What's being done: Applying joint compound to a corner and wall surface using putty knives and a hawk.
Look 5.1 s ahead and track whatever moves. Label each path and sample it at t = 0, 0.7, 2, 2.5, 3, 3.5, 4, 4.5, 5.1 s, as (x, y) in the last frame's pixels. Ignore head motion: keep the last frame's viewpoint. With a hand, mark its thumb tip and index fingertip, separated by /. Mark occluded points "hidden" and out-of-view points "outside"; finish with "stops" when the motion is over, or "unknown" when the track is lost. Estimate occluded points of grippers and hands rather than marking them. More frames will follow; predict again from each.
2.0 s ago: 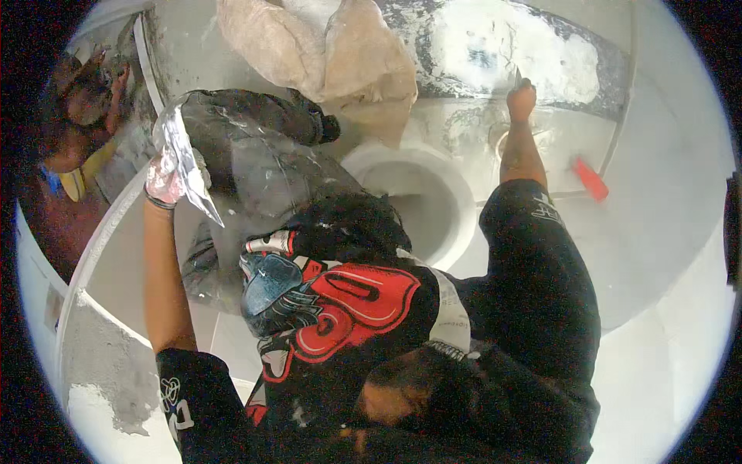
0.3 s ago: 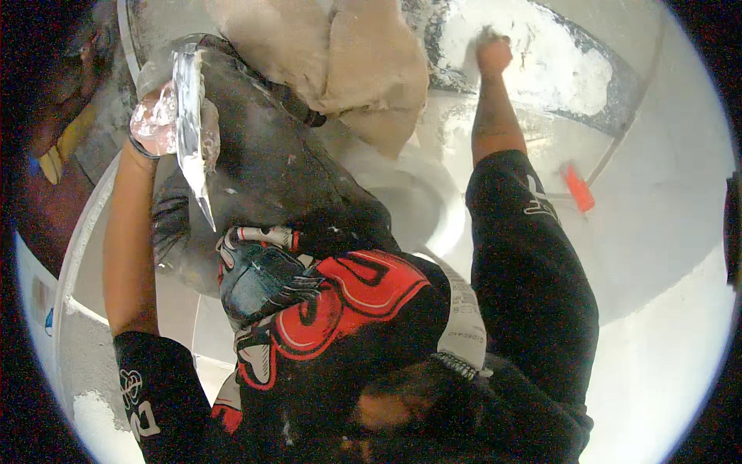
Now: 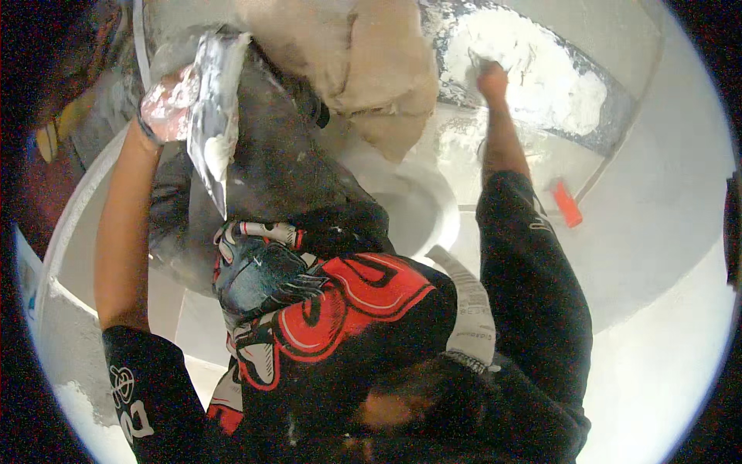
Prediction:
wide steel scraper plate: (217, 114) (215, 122) (225, 120) (214, 124) (222, 86) (119, 159) (102, 196) (127, 133) (219, 80)
dark steel putty blade: (477, 65) (477, 53) (478, 53) (467, 56) (533, 56) outside (119, 54) hidden (263, 51)
left hand: (176, 92)/(206, 76) (156, 89)/(203, 73) (191, 106)/(202, 81) (166, 120)/(194, 99) (192, 111)/(195, 89) (113, 189)/(93, 156) (96, 211)/(72, 190) (132, 151)/(104, 119) (210, 103)/(206, 94)
right hand: (479, 67)/(481, 62) (481, 61)/(479, 49) (488, 57)/(487, 50) (473, 53)/(475, 41) (540, 81)/(544, 55) unknown

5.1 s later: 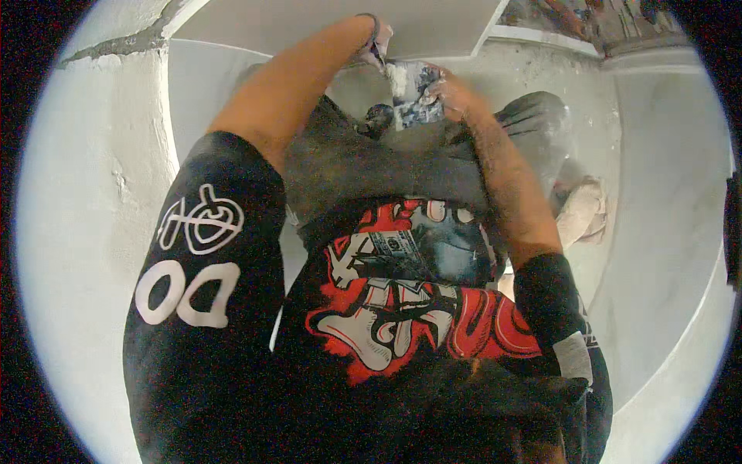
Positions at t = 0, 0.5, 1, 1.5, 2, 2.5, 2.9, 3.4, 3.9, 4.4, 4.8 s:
wide steel scraper plate: (380, 64) (403, 115) (352, 154) (317, 171) (318, 182) (315, 191) (311, 192) (318, 188) (315, 183) (305, 193) (301, 200)
dark steel putty blade: (415, 94) (449, 146) (616, 117) hidden hidden hidden hidden hidden hidden hidden hidden
left hand: (361, 62)/(367, 55) (399, 120)/(397, 113) (332, 136)/(367, 101) (275, 199)/(293, 130) (285, 194)/(309, 117) (290, 189)/(312, 125) (294, 194)/(308, 123) (301, 186)/(317, 120) (301, 186)/(312, 118) (286, 197)/(303, 121) (283, 201)/(299, 115)
right hand: (429, 92)/(425, 69) (485, 145)/(472, 137) (637, 196)/(651, 141) unknown

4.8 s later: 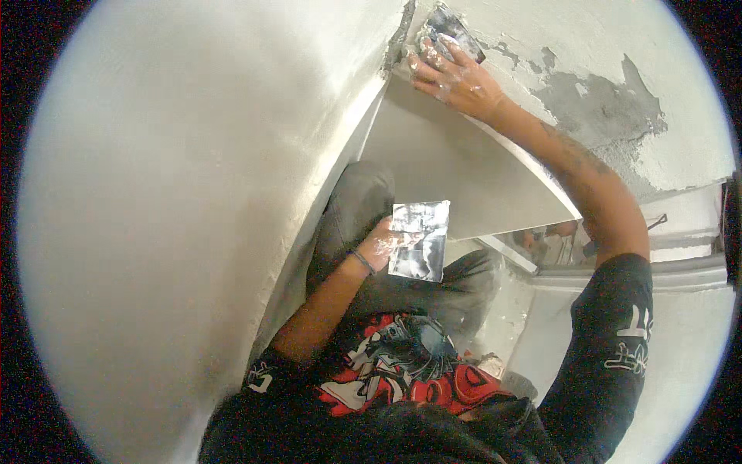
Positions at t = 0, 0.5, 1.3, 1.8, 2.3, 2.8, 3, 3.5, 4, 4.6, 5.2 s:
dark steel putty blade: (450, 37) (471, 44) (480, 70) (442, 35) (441, 34) (522, 93) (558, 124) (476, 68) (478, 33) (485, 61) (432, 9)
right hand: (433, 88)/(418, 80) (449, 92)/(434, 80) (458, 125)/(437, 111) (424, 79)/(403, 69) (427, 77)/(409, 67) (501, 135)/(485, 119) (533, 162)/(522, 147) (454, 123)/(437, 106) (463, 83)/(443, 72) (467, 123)/(450, 111) (423, 61)/(410, 54)

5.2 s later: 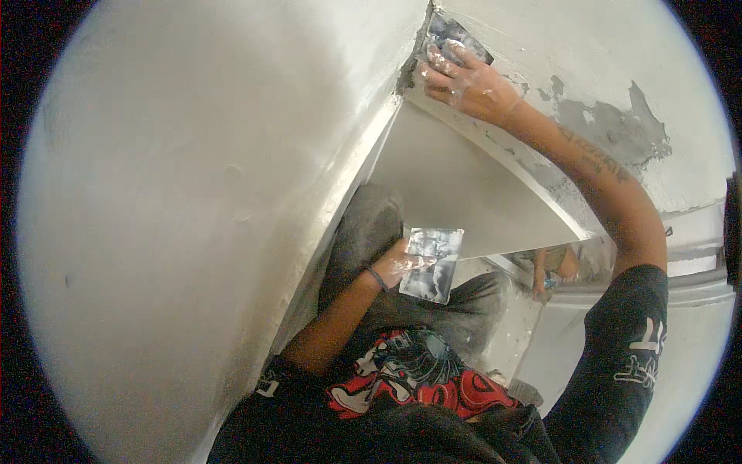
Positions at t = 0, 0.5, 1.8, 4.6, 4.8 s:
wide steel scraper plate: (431, 263) (427, 263) (456, 268) (483, 308) (468, 296)
dark steel putty blade: (457, 42) (533, 90) (478, 282) (378, 401) (377, 436)
left hand: (430, 259)/(440, 244) (426, 261)/(437, 243) (451, 271)/(468, 255) (491, 305)/(498, 307) (483, 287)/(484, 284)
right hand: (446, 93)/(434, 85) (512, 137)/(501, 124) (467, 312)/(484, 283) (378, 415)/(379, 417) (375, 434)/(378, 438)

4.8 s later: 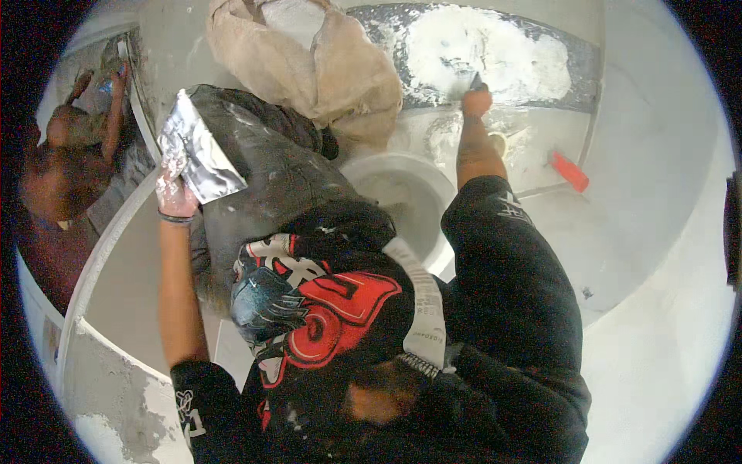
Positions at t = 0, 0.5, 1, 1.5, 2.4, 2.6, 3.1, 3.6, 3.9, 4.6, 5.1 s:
wide steel scraper plate: (199, 151) (185, 162) (189, 159) (189, 172) (194, 164) (208, 133) (184, 152) (158, 239) (152, 239) (136, 237) (153, 226)
dark steel putty blade: (475, 86) (461, 67) (462, 54) (455, 56) (417, 66) (463, 54) outside (121, 259) (152, 231) (128, 102) (120, 143)
left hand: (177, 161)/(180, 137) (167, 173)/(174, 154) (173, 162)/(175, 139) (169, 175)/(171, 157) (180, 190)/(177, 169) (200, 149)/(197, 127) (198, 183)/(171, 162) (162, 268)/(147, 253) (160, 263)/(151, 244) (146, 252)/(138, 246) (155, 243)/(141, 236)
right hand: (472, 89)/(478, 84) (468, 67)/(471, 64) (470, 54)/(474, 54) (463, 59)/(467, 58) (422, 66)/(420, 62) (474, 55)/(470, 52) outside (161, 238)/(107, 275) (186, 199)/(160, 257) (155, 97)/(123, 88) (144, 143)/(105, 118)

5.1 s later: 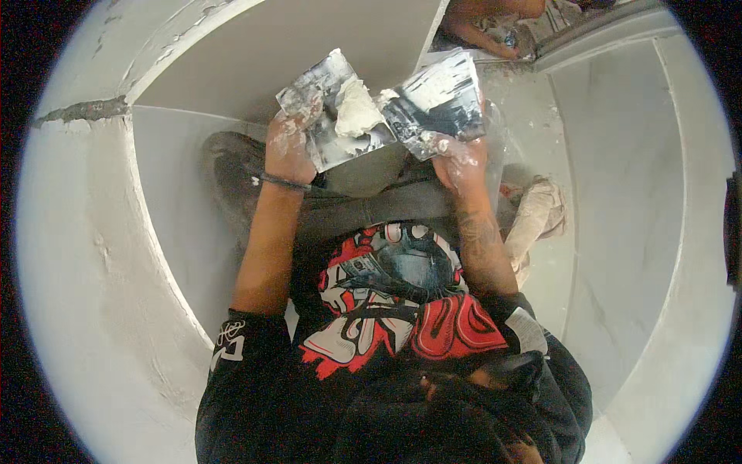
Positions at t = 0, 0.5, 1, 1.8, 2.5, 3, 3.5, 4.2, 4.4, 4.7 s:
wide steel scraper plate: (335, 113) (354, 91) (339, 118) (305, 114) (321, 161) (300, 162) (300, 160) (297, 162) (300, 168) (303, 159)
dark steel putty blade: (436, 104) (418, 117) (401, 114) (358, 164) (371, 151) (402, 133) (339, 203) (340, 210) (355, 166) (349, 207)
left hand: (318, 112)/(323, 89) (306, 98)/(323, 81) (307, 121)/(322, 98) (312, 123)/(317, 116) (306, 177)/(306, 154) (272, 166)/(280, 152) (293, 157)/(297, 154) (290, 164)/(291, 163) (291, 165)/(296, 166) (293, 158)/(303, 158)
right hand: (435, 143)/(460, 88) (411, 151)/(424, 106) (415, 117)/(409, 91) (368, 162)/(364, 145) (388, 171)/(364, 132) (412, 158)/(403, 125) (373, 213)/(339, 195) (378, 208)/(336, 195) (395, 184)/(348, 165) (388, 209)/(347, 193)

